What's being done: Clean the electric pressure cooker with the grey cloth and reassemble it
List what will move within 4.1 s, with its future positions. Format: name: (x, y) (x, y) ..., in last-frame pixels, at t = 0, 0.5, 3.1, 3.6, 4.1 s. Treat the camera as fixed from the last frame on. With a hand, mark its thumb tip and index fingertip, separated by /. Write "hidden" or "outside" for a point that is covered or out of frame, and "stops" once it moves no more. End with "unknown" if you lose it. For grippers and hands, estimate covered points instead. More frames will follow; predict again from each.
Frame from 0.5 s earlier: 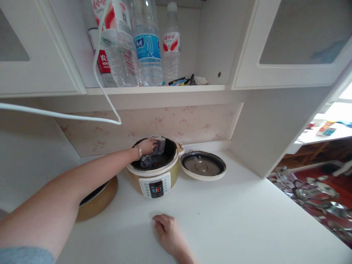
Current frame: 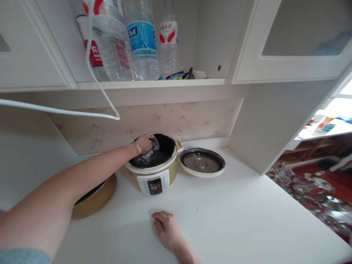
grey cloth: (149, 150) hidden hidden (136, 229) (188, 241)
right hand: (157, 220)/(149, 219) (158, 219)/(150, 218) (153, 241)/(147, 245) (169, 213)/(165, 209) (190, 229)/(192, 211)

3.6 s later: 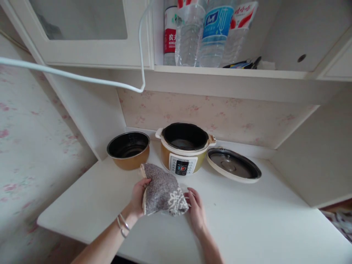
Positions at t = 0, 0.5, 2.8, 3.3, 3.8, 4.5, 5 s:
grey cloth: (162, 191) (194, 220) (210, 213) stops
gold inner pot with black lining: (129, 150) (129, 150) (162, 111) (184, 127) (184, 136) stops
left hand: (153, 181)/(162, 181) (182, 207)/(188, 206) (140, 110)/(145, 106) (167, 121)/(169, 123) (167, 134)/(169, 133) (166, 131)/(167, 127) (164, 132)/(166, 127)
right hand: (191, 192)/(186, 189) (210, 212)/(212, 201) (185, 112)/(184, 108) (206, 126)/(204, 126) (203, 140)/(201, 142) (254, 187)/(255, 187) (231, 170)/(230, 168)

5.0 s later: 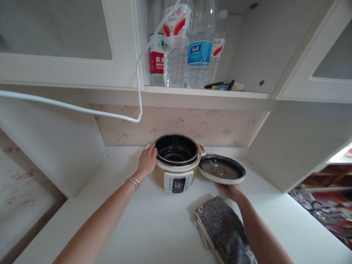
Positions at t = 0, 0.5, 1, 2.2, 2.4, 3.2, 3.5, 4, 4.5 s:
pressure cooker lid: (222, 169) (219, 166) hidden (171, 148) (172, 148) stops
left hand: (155, 149)/(156, 144) (155, 150)/(156, 144) (155, 150)/(155, 144) (148, 145)/(149, 142) (149, 145)/(150, 143) (150, 146)/(152, 144) stops
right hand: (223, 177)/(221, 174) (225, 166)/(217, 164) unknown

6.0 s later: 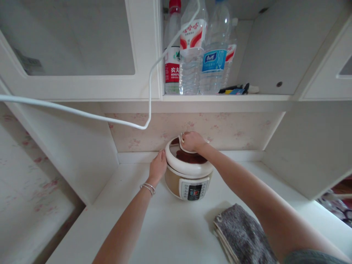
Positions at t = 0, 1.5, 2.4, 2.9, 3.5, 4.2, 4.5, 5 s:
grey cloth: (242, 236) (255, 247) (205, 142) (193, 155) (182, 147) (213, 150) (226, 150) (203, 164)
left hand: (164, 153)/(167, 153) (163, 156)/(165, 150) (163, 157)/(165, 151) (171, 165)/(172, 160) (199, 156)/(182, 146) unknown
right hand: (182, 141)/(183, 139) (239, 262)/(240, 232) (212, 152)/(213, 140) (182, 177)/(184, 157) (177, 191)/(169, 185) (227, 221)/(223, 223) (229, 221)/(224, 223) (225, 225)/(221, 226)

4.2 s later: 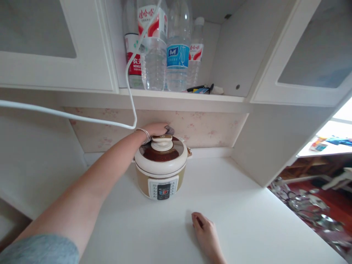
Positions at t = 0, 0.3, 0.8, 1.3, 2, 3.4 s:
grey cloth: (179, 147) (192, 148) (164, 163) (149, 129) (185, 145) (221, 212)
right hand: (193, 215)/(190, 217) (195, 215)/(191, 217) (192, 219)/(188, 220) (191, 217)/(187, 219) (191, 218)/(187, 219) (236, 210)/(237, 204)

